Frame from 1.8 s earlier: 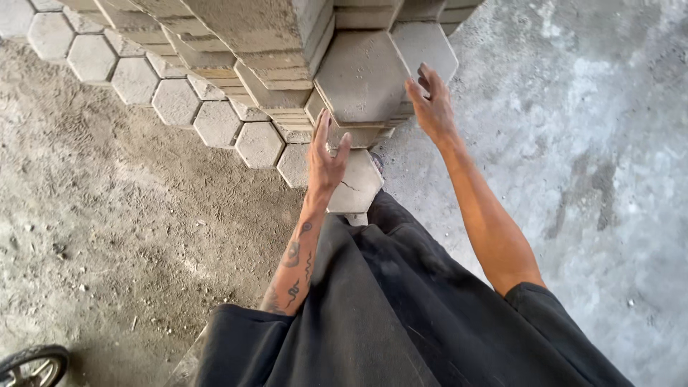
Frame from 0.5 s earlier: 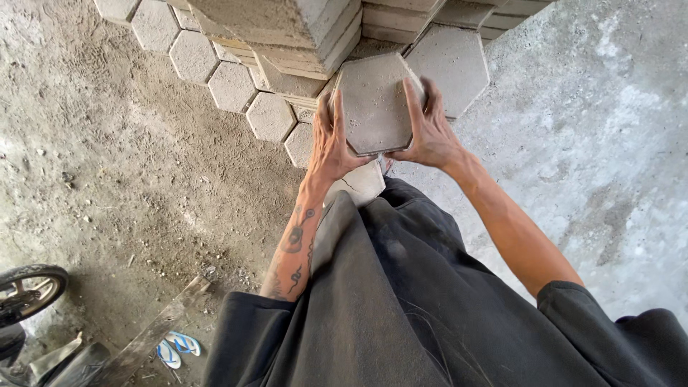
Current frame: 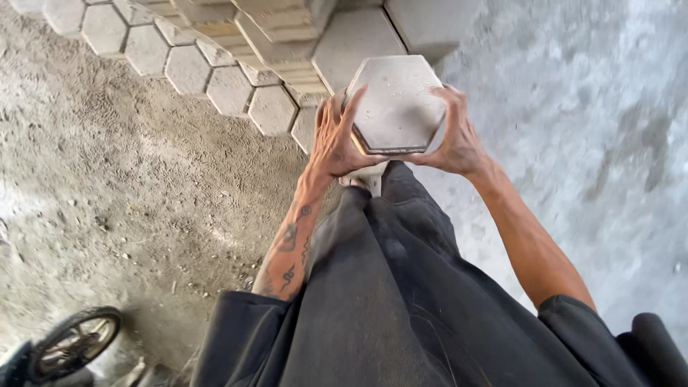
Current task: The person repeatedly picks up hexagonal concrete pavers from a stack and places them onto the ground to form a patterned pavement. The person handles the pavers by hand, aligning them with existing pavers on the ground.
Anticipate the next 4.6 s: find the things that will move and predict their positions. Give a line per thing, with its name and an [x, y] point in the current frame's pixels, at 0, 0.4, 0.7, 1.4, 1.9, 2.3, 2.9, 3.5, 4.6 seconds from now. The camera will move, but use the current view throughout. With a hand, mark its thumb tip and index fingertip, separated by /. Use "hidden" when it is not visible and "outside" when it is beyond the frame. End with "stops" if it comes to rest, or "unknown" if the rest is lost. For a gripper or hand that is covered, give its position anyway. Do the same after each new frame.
hexagonal concrete pavers: [396, 105] [443, 202] [424, 211] [364, 161] [364, 142] [361, 144] stops
left hand: [387, 162]/[364, 87] [438, 222]/[431, 170] [416, 237]/[403, 189] [353, 206]/[341, 171] [354, 187]/[338, 145] [352, 189]/[339, 147] [356, 199]/[317, 168] [310, 228]/[310, 225] [191, 164]/[206, 155]
right hand: [402, 160]/[432, 90] [448, 224]/[493, 197] [429, 237]/[467, 199] [367, 207]/[384, 175] [367, 189]/[381, 147] [368, 189]/[380, 142] [372, 194]/[392, 150] [334, 239]/[340, 210] [236, 146]/[242, 137]

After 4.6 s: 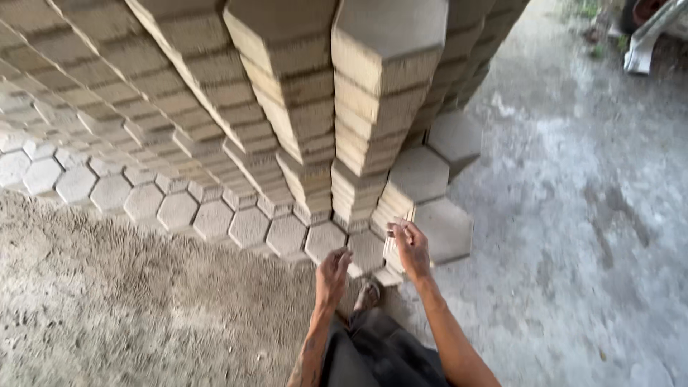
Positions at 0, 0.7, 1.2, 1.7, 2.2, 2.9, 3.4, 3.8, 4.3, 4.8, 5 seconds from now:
hexagonal concrete pavers: [389, 29] [389, 33] [385, 25] [381, 45] [375, 68] [370, 71] [354, 183] [333, 275] [348, 259] [363, 239] [362, 242]
left hand: [345, 255]/[347, 251] [374, 101]/[349, 49] [339, 105]/[329, 48] [332, 103]/[312, 50] [370, 125]/[305, 47] [356, 140]/[294, 59] [312, 240]/[303, 151] [320, 285]/[321, 265] [343, 260]/[340, 254] [353, 236]/[350, 230] [351, 237]/[347, 229]
right hand: [393, 226]/[388, 223] [412, 49]/[436, 37] [396, 38]/[411, 28] [400, 91]/[438, 81] [391, 96]/[422, 76] [371, 134]/[435, 48] [332, 247]/[406, 187] [327, 286]/[348, 286] [340, 271]/[359, 268] [347, 266]/[369, 254] [347, 268]/[374, 255]

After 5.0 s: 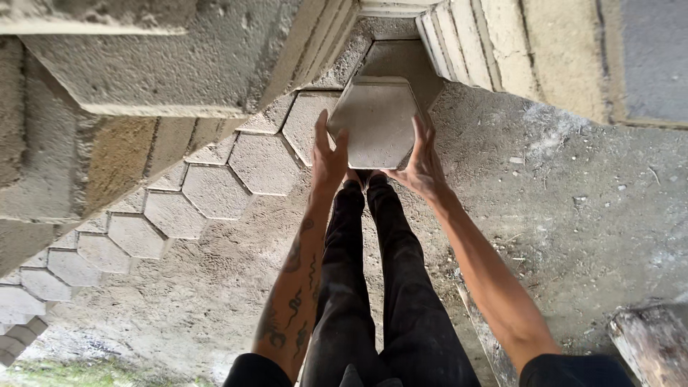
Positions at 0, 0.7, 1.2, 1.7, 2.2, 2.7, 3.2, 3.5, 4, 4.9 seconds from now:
hexagonal concrete pavers: [376, 123] [378, 103] [381, 78] [381, 68] stops
left hand: [347, 129]/[326, 110] [349, 139]/[350, 134] [348, 105]/[350, 107] [353, 100]/[345, 91] [358, 123]/[335, 112] [341, 226]/[336, 216] unknown
right hand: [382, 166]/[413, 115] [402, 124]/[437, 85] [408, 107]/[412, 96] [416, 94]/[418, 96] [419, 100]/[420, 104] [356, 235]/[375, 210] unknown

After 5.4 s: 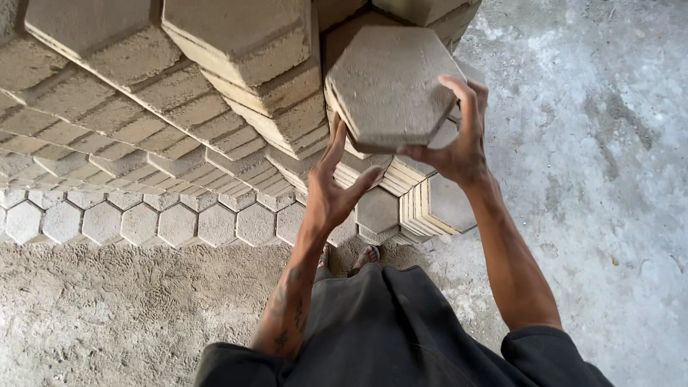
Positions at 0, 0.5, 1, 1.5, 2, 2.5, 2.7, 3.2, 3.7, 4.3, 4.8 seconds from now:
hexagonal concrete pavers: [393, 88] [404, 94] [397, 134] [383, 255] [359, 283] [378, 224] [378, 220] [377, 217] [383, 208] stops
left hand: [383, 173]/[344, 122] [392, 169]/[333, 84] [377, 201]/[325, 115] [361, 284]/[356, 227] [356, 285]/[339, 272] [367, 242]/[361, 208] [361, 239]/[357, 204] [361, 234]/[355, 212] [365, 226]/[359, 206] [367, 231]/[359, 213] [355, 236]/[350, 229]
right hand: [398, 153]/[445, 78] [411, 165]/[479, 70] [399, 205]/[466, 126] [370, 294]/[420, 268] [361, 289]/[375, 294] [370, 244]/[401, 227] [367, 243]/[402, 226] [366, 239]/[392, 233] [375, 233]/[396, 223] [375, 232]/[396, 224] [368, 241]/[378, 245]

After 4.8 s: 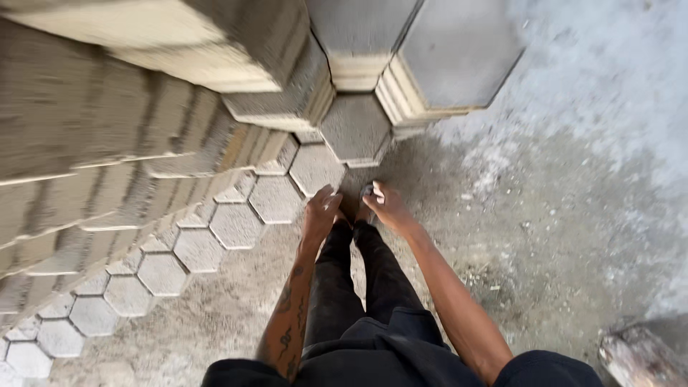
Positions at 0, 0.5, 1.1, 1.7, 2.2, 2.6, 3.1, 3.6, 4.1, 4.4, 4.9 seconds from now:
hexagonal concrete pavers: outside outside outside outside outside [77, 24] [122, 31] [122, 39] [135, 47] [227, 187] [344, 252]
left hand: [340, 194]/[330, 186] [251, 226]/[253, 202] [167, 171]/[69, 94] [176, 137]/[68, 50] [182, 177]/[69, 112] [239, 287]/[23, 194] [300, 178]/[25, 185] [280, 199]/outside [264, 218]/outside [304, 314]/[68, 254] [342, 304]/[286, 250]
right hand: [360, 195]/[374, 183] [335, 221]/[345, 190] unknown

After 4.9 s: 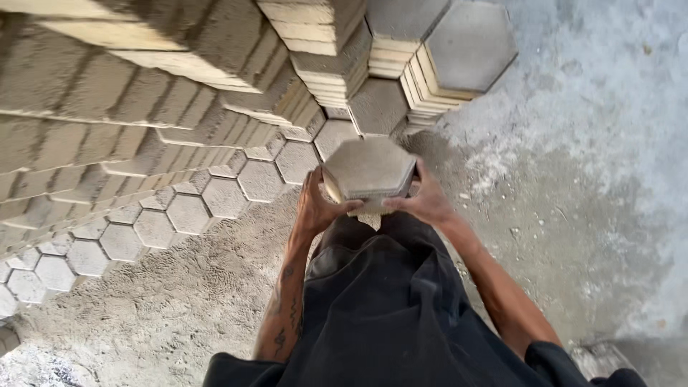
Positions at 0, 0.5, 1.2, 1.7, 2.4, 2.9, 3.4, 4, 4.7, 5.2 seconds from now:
hexagonal concrete pavers: [369, 172] [377, 193] [380, 122] [378, 121] [381, 102] stops
left hand: [361, 210]/[325, 170] [373, 212]/[347, 200] [372, 153]/[348, 118] [366, 149]/[348, 124] [371, 133]/[358, 108] [370, 137]/[358, 121] [352, 165]/[351, 160] [327, 123]/[329, 116] [341, 29]/[296, 6] [328, 52]/[289, 19]
right hand: [379, 206]/[405, 156] [385, 206]/[401, 190] [382, 154]/[408, 116] [381, 154]/[404, 133] [387, 130]/[405, 109] [394, 133]/[404, 120] [378, 165]/[374, 169] [366, 122]/[365, 118] outside outside

